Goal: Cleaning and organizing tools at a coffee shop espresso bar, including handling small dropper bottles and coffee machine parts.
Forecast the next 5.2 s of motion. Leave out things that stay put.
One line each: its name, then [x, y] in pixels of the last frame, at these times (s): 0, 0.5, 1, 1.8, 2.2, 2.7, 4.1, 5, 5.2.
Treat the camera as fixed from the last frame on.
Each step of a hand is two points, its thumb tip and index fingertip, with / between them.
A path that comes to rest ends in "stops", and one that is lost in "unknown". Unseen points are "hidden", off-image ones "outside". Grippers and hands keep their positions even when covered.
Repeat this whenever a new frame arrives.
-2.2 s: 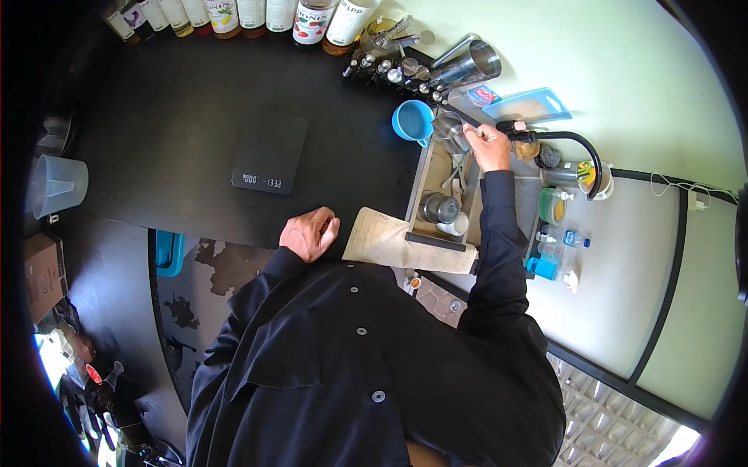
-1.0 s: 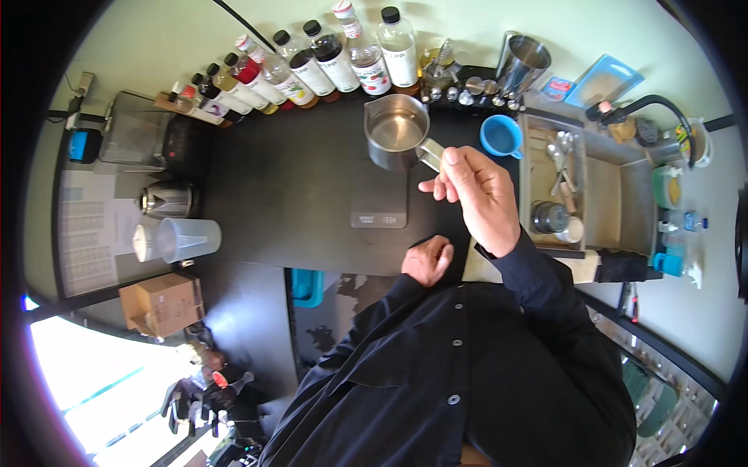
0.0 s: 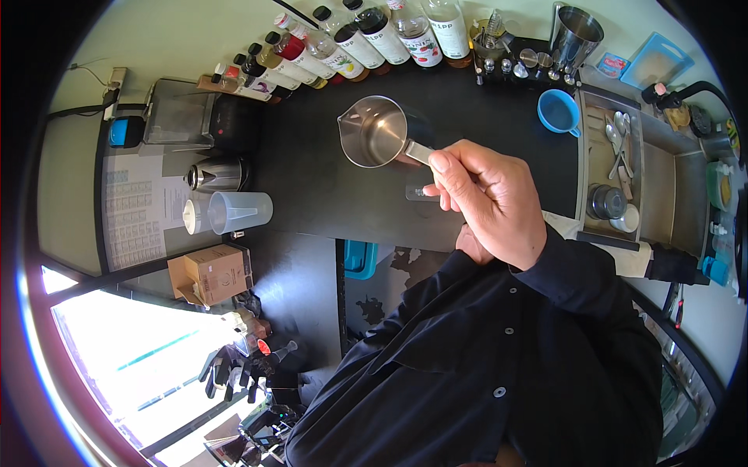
small steel measuring cup with handle: [374, 132] [374, 130] [373, 128] [589, 109] [597, 112] [591, 115] [397, 109] [449, 145] [430, 154]
left hand: [510, 230]/[506, 213] [508, 228]/[505, 212] [503, 234]/[500, 222] stops

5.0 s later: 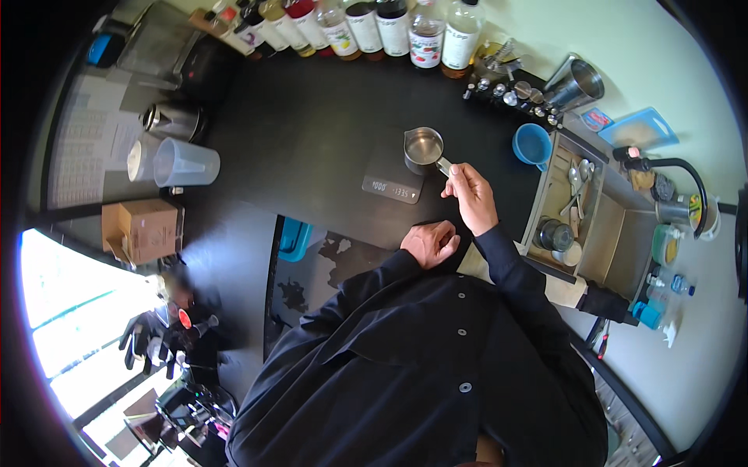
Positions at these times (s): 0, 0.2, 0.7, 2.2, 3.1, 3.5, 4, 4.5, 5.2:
small steel measuring cup with handle: [423, 149] [400, 154] [395, 150] stops
blue plastic cup with handle: [532, 145] [532, 145] [532, 145] [526, 142] [479, 179] stops
left hand: [454, 242]/[448, 238] [457, 241]/[448, 238] [459, 240]/[451, 237] [456, 231]/[440, 237] [453, 230]/[441, 234] [446, 240]/[439, 240] [411, 335]/[406, 331] [383, 354]/[379, 354] [386, 316]/[379, 311]
right hand: [452, 169]/[447, 184] [433, 168]/[428, 182] [453, 165]/[455, 153] [530, 163]/[535, 160] [478, 238]/[477, 230] [488, 301]/[489, 297] [592, 295]/[590, 291] [660, 259]/[659, 257] [661, 265]/[661, 263]

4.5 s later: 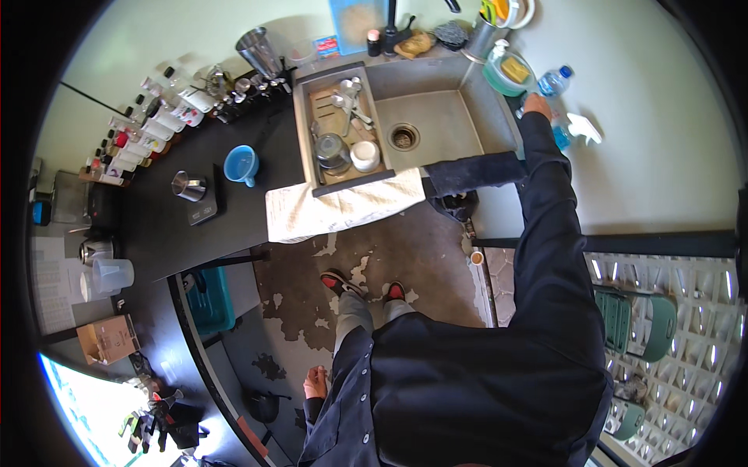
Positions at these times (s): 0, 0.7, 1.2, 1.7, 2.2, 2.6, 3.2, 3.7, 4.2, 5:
small clear glass dropper bottle: [526, 106] [520, 100] [233, 147] [168, 219] [172, 290] [202, 291] [161, 266] [89, 255] [76, 225] [81, 216]
white dropper cap with glass pipette: hidden hidden [274, 142] [172, 186] [174, 246] [199, 249] [147, 222] [83, 216] [78, 184] [87, 176]
left hand: [318, 366]/[320, 369] [280, 322]/[279, 323] [244, 172]/[225, 124] [200, 219]/[188, 202] [175, 281]/[219, 284] [216, 279]/[239, 261] [198, 249]/[171, 238] [114, 238]/[106, 223] [95, 216]/[93, 198] [101, 208]/[98, 191]
right hand: [528, 97]/[529, 98] [522, 95]/[524, 95] [303, 142]/[297, 139] [179, 190]/[179, 176] [183, 247]/[164, 203] [216, 250]/[194, 220] [158, 213]/[148, 193] [88, 212]/[80, 188] [81, 186]/[77, 160] [82, 166]/[88, 160]

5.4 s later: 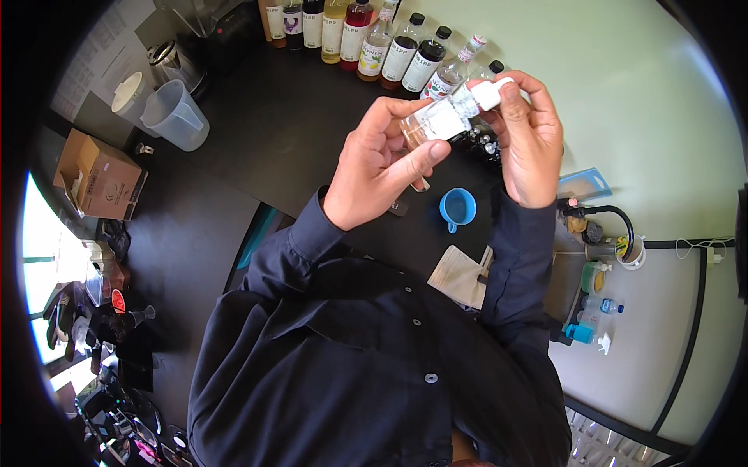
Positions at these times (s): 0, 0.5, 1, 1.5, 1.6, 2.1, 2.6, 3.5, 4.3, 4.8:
small clear glass dropper bottle: [436, 121] [397, 143] [393, 146] [393, 139] [396, 139] [393, 144] [397, 151] [404, 144] stops
white dropper cap with glass pipette: [487, 93] [429, 130] [436, 139] [420, 151] [420, 152] [432, 147] [446, 129] [429, 136] [427, 137] [436, 131]
left hand: [441, 148]/[428, 110] [397, 158]/[388, 137] [393, 158]/[389, 140] [391, 153]/[392, 132] [392, 154]/[393, 133] [391, 157]/[392, 136] [395, 161]/[395, 143] [403, 161]/[402, 135] stops
right hand: [508, 88]/[496, 79] [440, 122]/[437, 122] [444, 134]/[442, 134] [423, 147]/[428, 147] [421, 148]/[426, 147] [437, 142]/[438, 143] [458, 124]/[455, 128] [439, 130]/[438, 127] [438, 131]/[438, 129] [447, 124]/[445, 122]

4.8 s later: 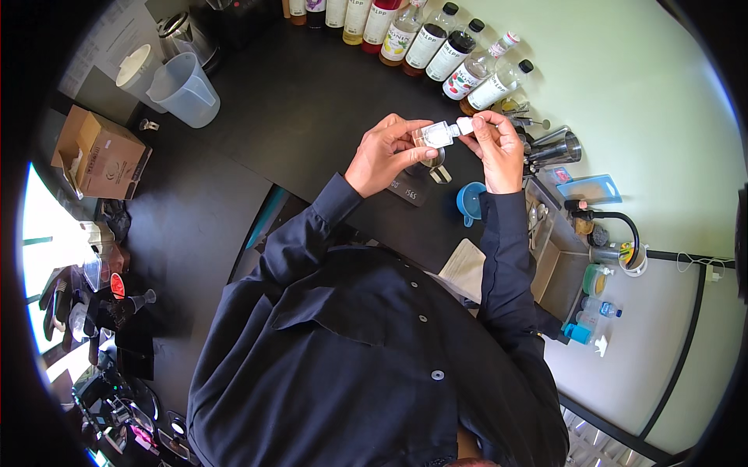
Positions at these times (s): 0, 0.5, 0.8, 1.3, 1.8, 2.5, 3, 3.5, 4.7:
small clear glass dropper bottle: [432, 137] [429, 134] [425, 136] [425, 131] [422, 131] [418, 146] [423, 145] stops
white dropper cap with glass pipette: [465, 125] [470, 119] [474, 119] [469, 132] [440, 146] [473, 128] [445, 139] stops
left hand: [431, 153]/[432, 126] [429, 150]/[428, 123] [424, 151]/[423, 126] [423, 144]/[420, 124] [420, 146]/[417, 121] [415, 159]/[412, 138] [422, 160]/[420, 137] stops
right hand: [478, 120]/[475, 117] [485, 115]/[482, 112] [487, 115]/[484, 113] [479, 128]/[478, 126] [443, 141]/[449, 141] [485, 125]/[484, 126] [457, 134]/[457, 131] stops

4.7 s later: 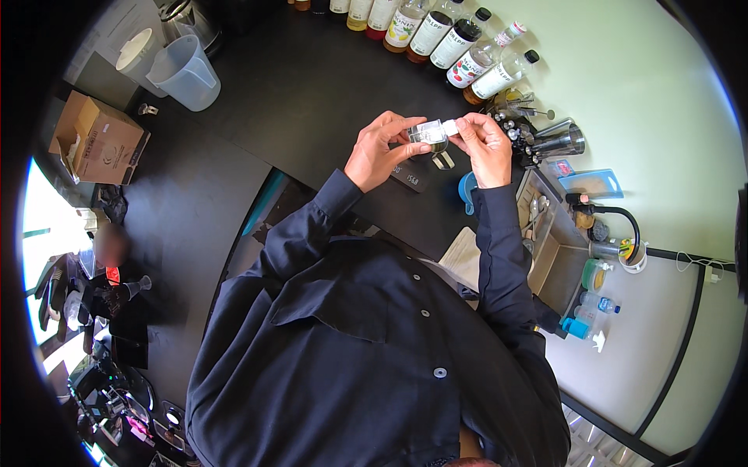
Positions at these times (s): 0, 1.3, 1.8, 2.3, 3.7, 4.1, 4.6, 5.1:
small clear glass dropper bottle: [427, 133] [427, 120] [430, 109] [425, 118] [438, 161] [464, 176] [477, 269] [492, 367]
white dropper cap with glass pipette: [451, 127] [484, 112] [453, 127] [460, 126] [466, 159] [492, 177] [495, 279] [497, 379]
left hand: [425, 150]/[424, 121] [425, 135]/[422, 111] [429, 126]/[426, 99] [423, 134]/[420, 108] [428, 170]/[439, 152] [454, 188]/[465, 169] [463, 271]/[472, 265] [487, 363]/[488, 359]
right hand: [462, 122]/[460, 121] [494, 108]/[492, 108] [458, 125]/[462, 124] [467, 121]/[469, 122] [462, 169]/[464, 156] [490, 194]/[498, 178] [487, 289]/[498, 279] [494, 382]/[494, 378]

